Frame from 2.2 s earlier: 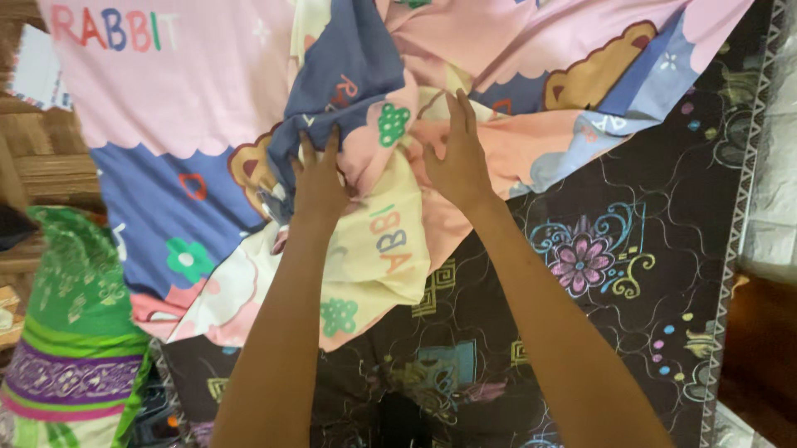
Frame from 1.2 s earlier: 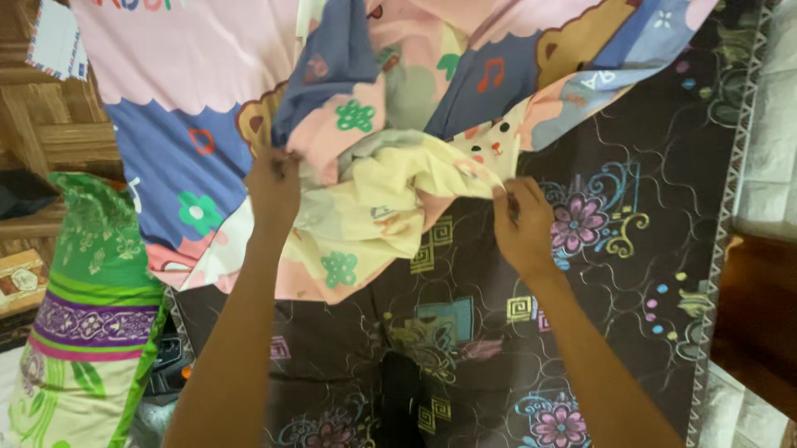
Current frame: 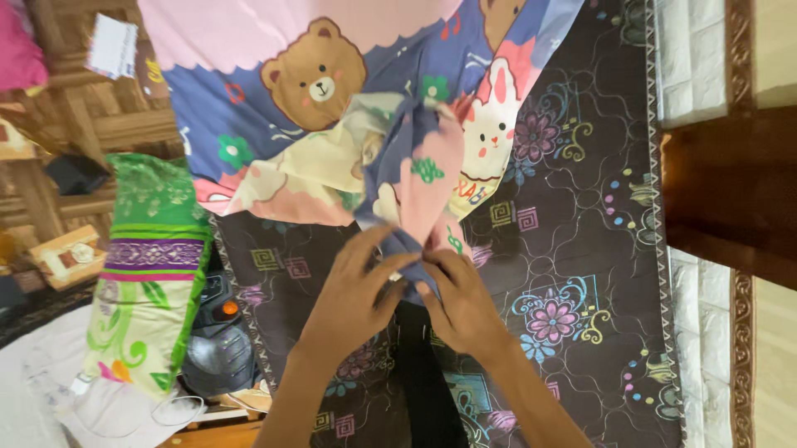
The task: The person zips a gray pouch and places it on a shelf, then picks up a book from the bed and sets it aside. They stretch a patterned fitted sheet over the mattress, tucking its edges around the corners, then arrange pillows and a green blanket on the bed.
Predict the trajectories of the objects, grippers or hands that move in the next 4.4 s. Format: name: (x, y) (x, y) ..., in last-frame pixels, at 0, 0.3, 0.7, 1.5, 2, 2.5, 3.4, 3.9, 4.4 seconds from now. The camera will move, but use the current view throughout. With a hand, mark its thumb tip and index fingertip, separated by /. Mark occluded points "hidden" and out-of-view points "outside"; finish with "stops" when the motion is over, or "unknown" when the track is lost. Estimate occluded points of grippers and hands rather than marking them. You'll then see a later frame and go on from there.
pink bear and rabbit patterned fitted sheet: (355, 87) (346, 64) (303, 254) hidden hidden outside outside outside outside
left hand: (398, 285)/(405, 254) (400, 383)/(394, 373) outside outside outside outside outside outside outside
right hand: (422, 286)/(419, 264) (444, 386)/(438, 350) outside outside outside outside outside outside outside

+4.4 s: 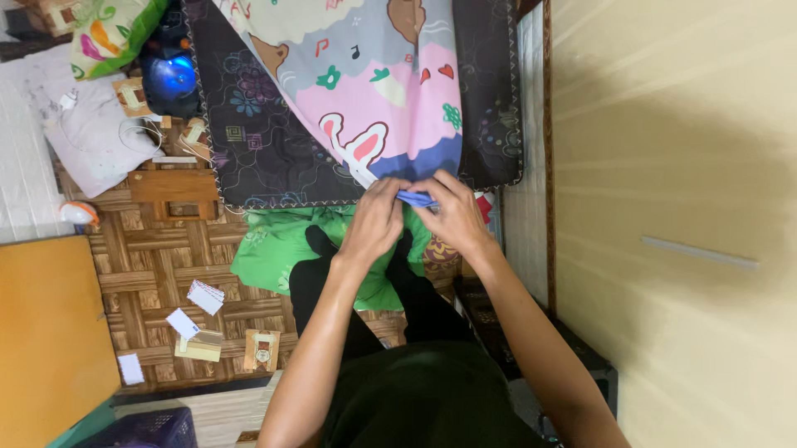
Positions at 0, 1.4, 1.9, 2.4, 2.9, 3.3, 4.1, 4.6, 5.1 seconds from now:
pink bear and rabbit patterned fitted sheet: (361, 62) (384, 100) (414, 130) (440, 138) (440, 136) (437, 133) (433, 134) (416, 125) (395, 127)
left hand: (396, 200)/(407, 186) (404, 209)/(397, 203) (480, 175)/(476, 167) (508, 188)/(508, 172) (505, 180)/(508, 168) (501, 193)/(499, 193) (469, 197)/(482, 183) (434, 177)/(443, 154) (345, 174)/(340, 150)
right hand: (415, 204)/(416, 188) (473, 206)/(492, 201) (484, 188)/(505, 184) (543, 195)/(544, 197) (513, 185)/(517, 183) (529, 183)/(519, 174) (482, 193)/(495, 183) (448, 184)/(460, 165) (380, 175)/(379, 153)

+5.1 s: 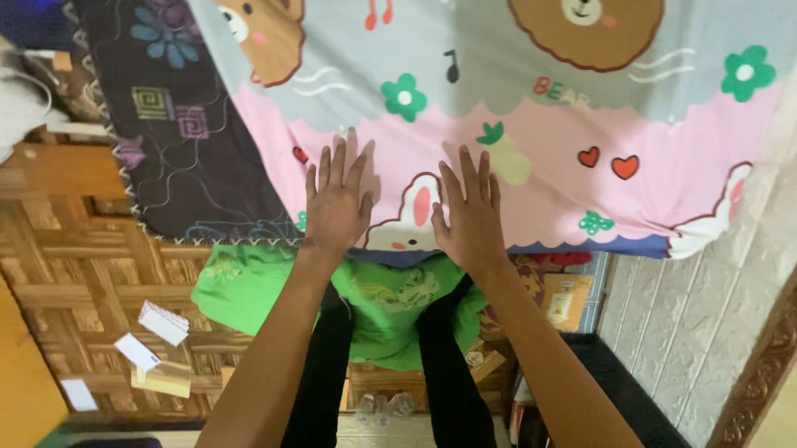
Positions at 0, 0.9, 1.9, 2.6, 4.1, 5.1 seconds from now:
pink bear and rabbit patterned fitted sheet: (486, 106) (380, 131) (273, 137) (268, 131) (336, 113) (338, 25)
left hand: (367, 195)/(360, 146) (247, 193)/(260, 189) (139, 222)/(133, 232) (132, 209)/(123, 201) (195, 199)/(170, 169) (169, 194)/(154, 173)
right hand: (438, 208)/(443, 164) (304, 237)/(303, 210) (239, 230)/(221, 199) (224, 240)/(212, 209) (262, 209)/(250, 173) (260, 210)/(248, 179)

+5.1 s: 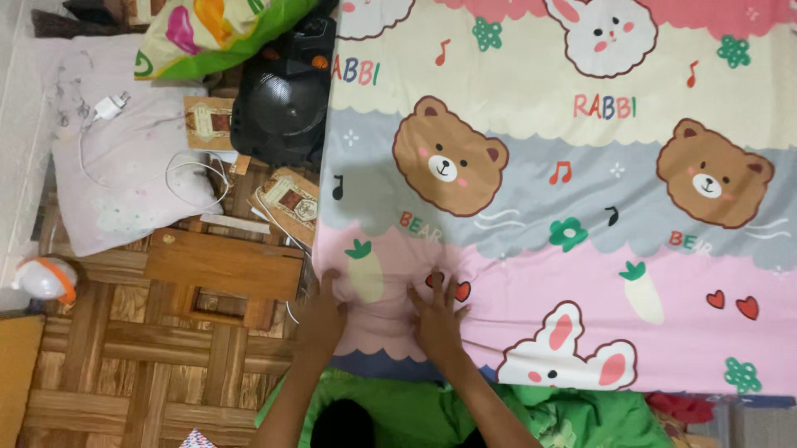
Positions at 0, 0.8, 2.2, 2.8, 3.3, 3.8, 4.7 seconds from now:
pink bear and rabbit patterned fitted sheet: (560, 174) (503, 249) (511, 267) (513, 278) (484, 292) (484, 293) (476, 276)
left hand: (346, 295)/(336, 272) (283, 298)/(284, 302) (300, 326)/(300, 322) (321, 329)/(321, 313) (344, 299)/(351, 275) (338, 291)/(364, 283) (309, 334)/(321, 328)
right hand: (417, 323)/(410, 290) (371, 319)/(366, 317) (333, 355)/(327, 348) (369, 366)/(373, 350) (361, 328)/(375, 311) (342, 358)/(339, 354) (321, 394)/(312, 392)

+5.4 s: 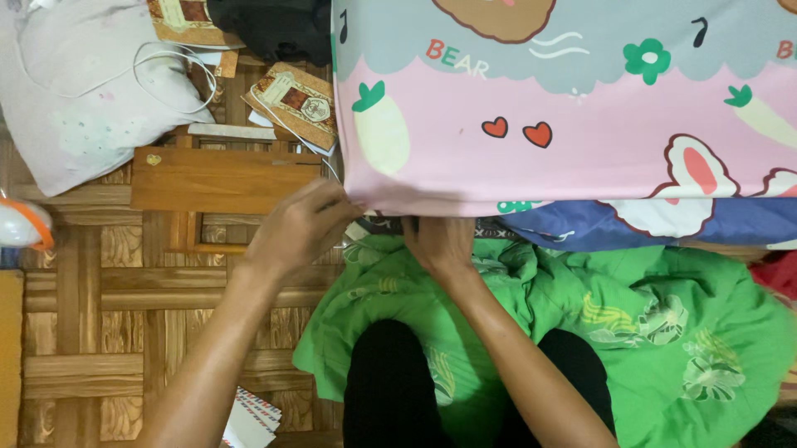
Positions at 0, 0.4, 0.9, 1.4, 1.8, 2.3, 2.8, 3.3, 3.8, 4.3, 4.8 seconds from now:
pink bear and rabbit patterned fitted sheet: (567, 93) (567, 102) (578, 103) (604, 86) (695, 67) outside outside outside outside outside outside
left hand: (347, 223)/(361, 206) (394, 184)/(396, 175) (379, 177)/(405, 173) (383, 204)/(370, 169) (413, 245)/(409, 191) (543, 274)/(549, 226) (748, 283)/(766, 246) outside outside outside outside
right hand: (403, 214)/(412, 197) (403, 191)/(409, 180) (408, 282)/(411, 248) (397, 261)/(413, 202) (457, 266)/(473, 211) (567, 272)/(599, 219) (763, 271)/outside outside outside outside outside

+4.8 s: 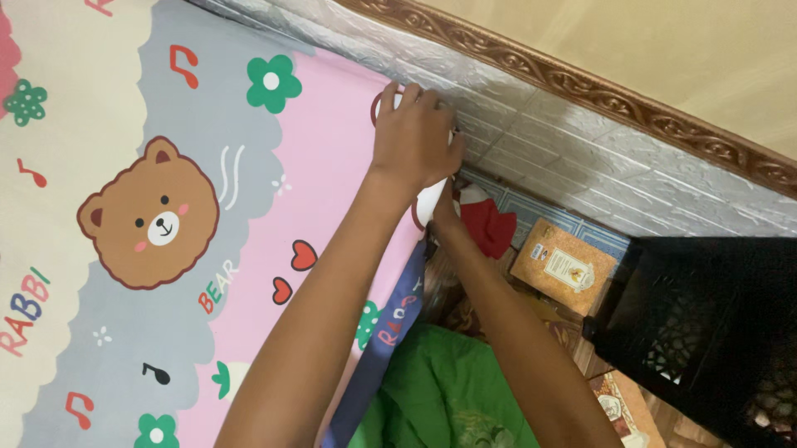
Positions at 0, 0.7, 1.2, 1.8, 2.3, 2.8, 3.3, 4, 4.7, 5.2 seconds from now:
pink bear and rabbit patterned fitted sheet: (181, 218) (206, 217) (208, 234) (212, 262) (189, 322) outside outside outside outside outside
left hand: (468, 132)/(453, 115) (460, 131)/(453, 122) (441, 175)/(459, 145) (449, 177)/(465, 152) (359, 410)/(324, 359) (358, 395)/(329, 360) outside outside outside outside
right hand: (405, 132)/(388, 126) (407, 229)/(397, 219) (391, 192)/(374, 189) (371, 320)/(374, 300) (368, 289)/(352, 280) (374, 406)/(364, 376) (297, 437)/(278, 432) outside outside outside

